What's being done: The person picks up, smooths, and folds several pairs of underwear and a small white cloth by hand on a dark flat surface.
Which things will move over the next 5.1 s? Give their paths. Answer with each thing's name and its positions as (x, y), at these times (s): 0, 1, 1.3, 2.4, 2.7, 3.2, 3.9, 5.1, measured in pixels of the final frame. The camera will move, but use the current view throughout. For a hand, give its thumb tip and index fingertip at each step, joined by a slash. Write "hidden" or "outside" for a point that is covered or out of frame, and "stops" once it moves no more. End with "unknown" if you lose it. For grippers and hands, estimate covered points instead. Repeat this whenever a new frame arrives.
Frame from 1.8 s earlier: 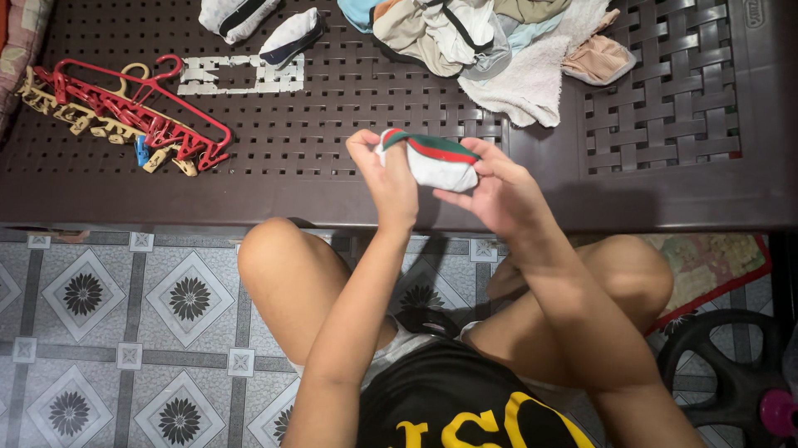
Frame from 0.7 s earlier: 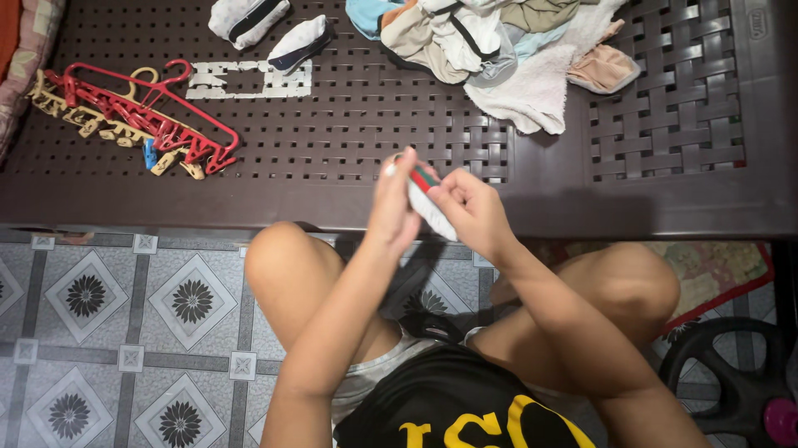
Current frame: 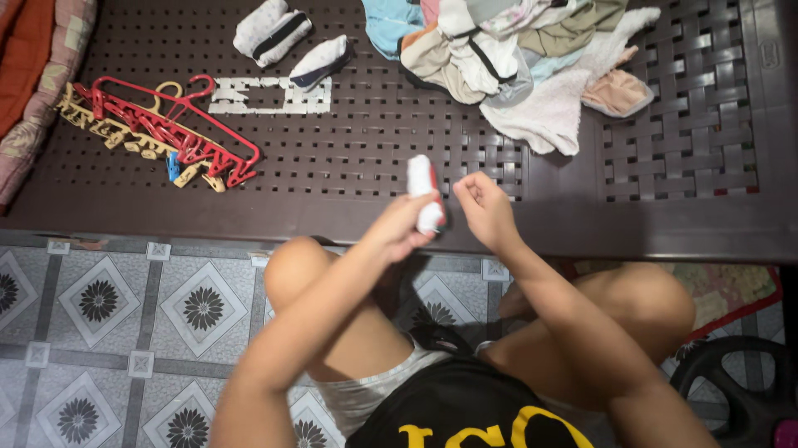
rolled white socks with red and green stripe: (425, 194) (326, 97) stops
small white cloth: (546, 108) (576, 117) (536, 176) (447, 209) (448, 208) (484, 218) (452, 180) (469, 235)
left hand: (438, 191)/(441, 198) (455, 198)/(455, 178) (473, 208)/(458, 147) (374, 145)/(375, 146) (379, 157)/(377, 153) (404, 236)/(415, 225) (455, 154)/(411, 91) (471, 186)/(452, 172)
right hand: (460, 186)/(461, 193) (589, 137)/(581, 110) (593, 136)/(552, 119) (511, 218)/(508, 198) (522, 206)/(526, 175) (572, 154)/(572, 142) (463, 190)/(471, 170) (485, 194)/(493, 181)

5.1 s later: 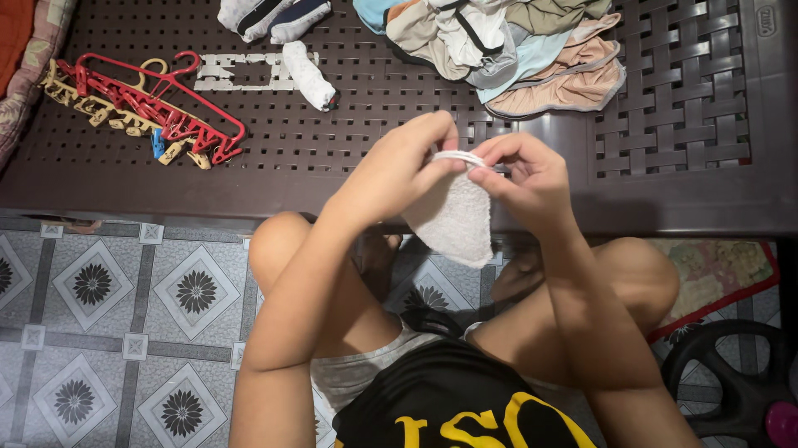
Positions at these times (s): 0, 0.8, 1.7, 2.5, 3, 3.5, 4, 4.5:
small white cloth: (455, 212) (459, 214) (424, 178) (461, 159) (459, 170) stops
left hand: (462, 165)/(443, 151) (452, 164)/(464, 152) (404, 127)/(398, 121) (351, 118)/(348, 118) (387, 165)/(362, 148) (380, 150)/(370, 146) (377, 154)/(370, 133) (390, 166)/(369, 152)
right hand: (478, 175)/(485, 161) (474, 171)/(476, 161) (445, 223)/(450, 199) (564, 132)/(550, 146) (534, 169)/(542, 147) (549, 164)/(556, 149) (543, 172)/(547, 160) (453, 195)/(470, 157)

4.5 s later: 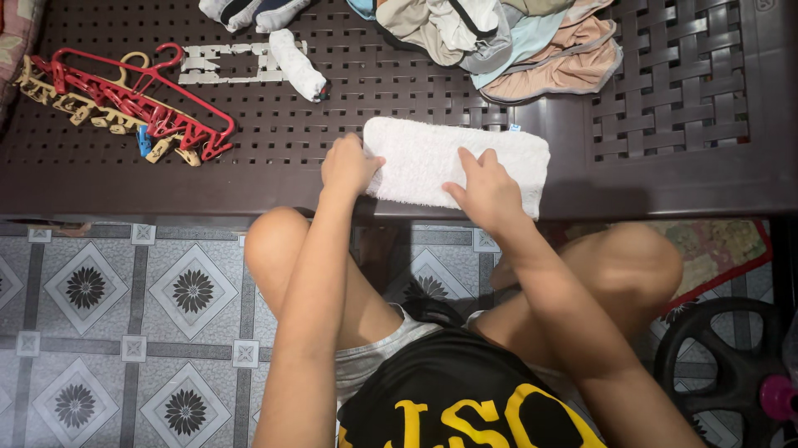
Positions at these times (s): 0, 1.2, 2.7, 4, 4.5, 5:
small white cloth: (451, 164) (460, 153) (296, 164) (251, 98) (217, 74) (226, 75)
left hand: (382, 161)/(359, 147) (466, 161)/(460, 136) (346, 196)/(327, 160) (311, 145)/(293, 121) (293, 89)/(246, 75) (349, 79)/(331, 45)
right hand: (447, 188)/(462, 150) (493, 161)/(484, 146) (349, 196)/(343, 181) (365, 148)/(361, 139) (352, 140)/(350, 132) (445, 50)/(447, 30)

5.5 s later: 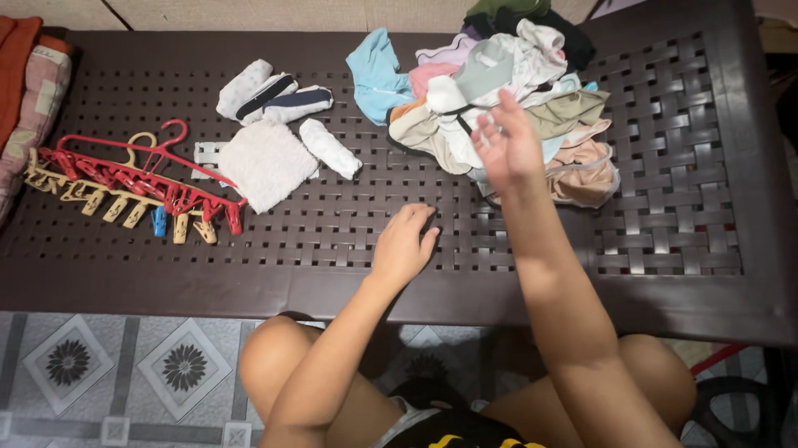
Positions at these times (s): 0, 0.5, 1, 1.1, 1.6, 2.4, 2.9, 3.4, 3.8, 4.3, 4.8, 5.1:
white floral underwear with grey waistband: (511, 65) (480, 209) (480, 253) (483, 260) (475, 266) (496, 250) (483, 236) (463, 244) (468, 225) (470, 215) (480, 256) (476, 212)
left hand: (435, 233)/(431, 212) (453, 229)/(438, 189) (455, 226)/(471, 224) (470, 253)/(484, 223) (482, 235)/(464, 197) (509, 301)/(491, 262) (414, 241)/(429, 200) (362, 219)/(371, 189) (364, 212)/(370, 197) (374, 216)/(391, 174) (361, 248)/(365, 234) (346, 176)/(343, 171)
right hand: (497, 108)/(500, 85) (509, 206)/(503, 202) (556, 189)/(552, 172) (566, 191)/(553, 176) (473, 272)/(479, 224) (533, 228)/(528, 198) (536, 235)/(550, 232) (578, 214)/(557, 206) (561, 223)/(554, 191) (558, 243)/(559, 184) (590, 279)/(584, 255) (616, 212)/(618, 197)

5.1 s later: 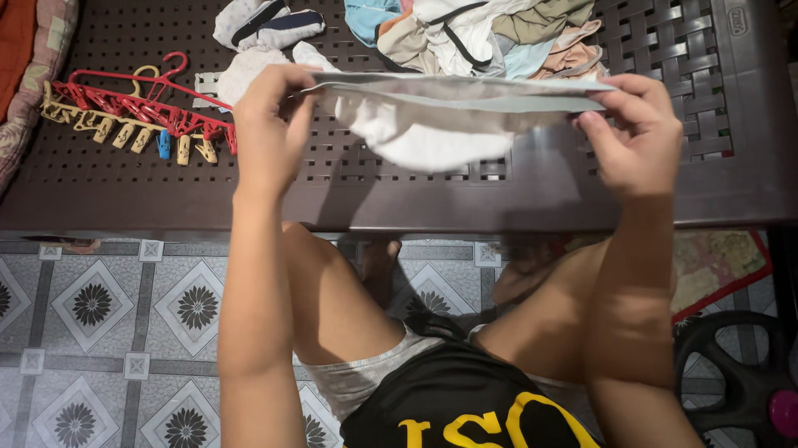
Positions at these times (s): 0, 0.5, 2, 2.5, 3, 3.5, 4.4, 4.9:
white floral underwear with grey waistband: (443, 121) (429, 132) (437, 213) (460, 200) (453, 200) (443, 190) (453, 156) (451, 153)
left hand: (312, 93)/(308, 86) (399, 195)/(396, 180) (443, 147)/(443, 147) (438, 163)/(445, 131) (412, 149)/(415, 143) (316, 184)/(323, 182) (365, 119)/(352, 93) (429, 188)/(418, 141)
right hand: (591, 120)/(592, 103) (486, 196)/(489, 175) (478, 201)/(454, 188) (495, 189)/(480, 180) (491, 226)/(491, 220) (595, 198)/(593, 207) (550, 123)/(556, 106) (440, 197)/(449, 179)

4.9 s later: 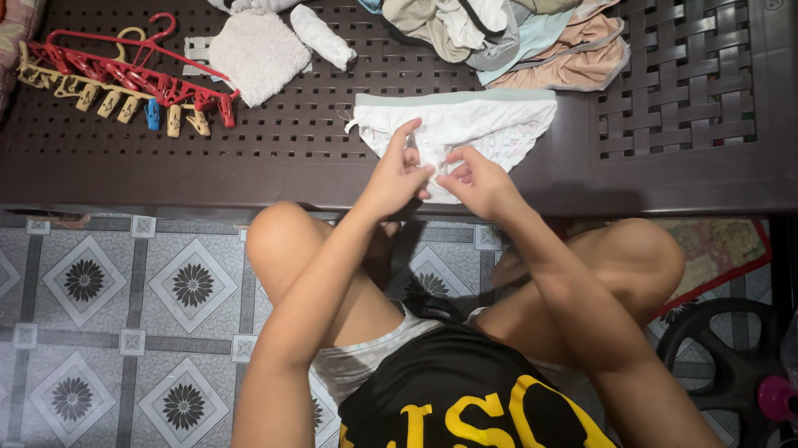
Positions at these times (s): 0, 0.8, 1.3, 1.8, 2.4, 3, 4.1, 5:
white floral underwear with grey waistband: (454, 137) (453, 143) (453, 158) (448, 160) (450, 160) (450, 169) stops
left hand: (430, 173)/(419, 124) (428, 206)/(427, 162) (427, 223)/(424, 179) (415, 116)/(416, 104) (434, 121)/(433, 96) (440, 131)/(437, 122) (442, 133)/(439, 127) (439, 120)/(441, 116)
right hand: (441, 182)/(451, 164) (468, 210)/(461, 200) (467, 226)/(466, 225) (505, 111)/(504, 105) (503, 110)/(508, 104) (466, 125)/(470, 118) (460, 130)/(465, 124) (467, 126)/(466, 117)

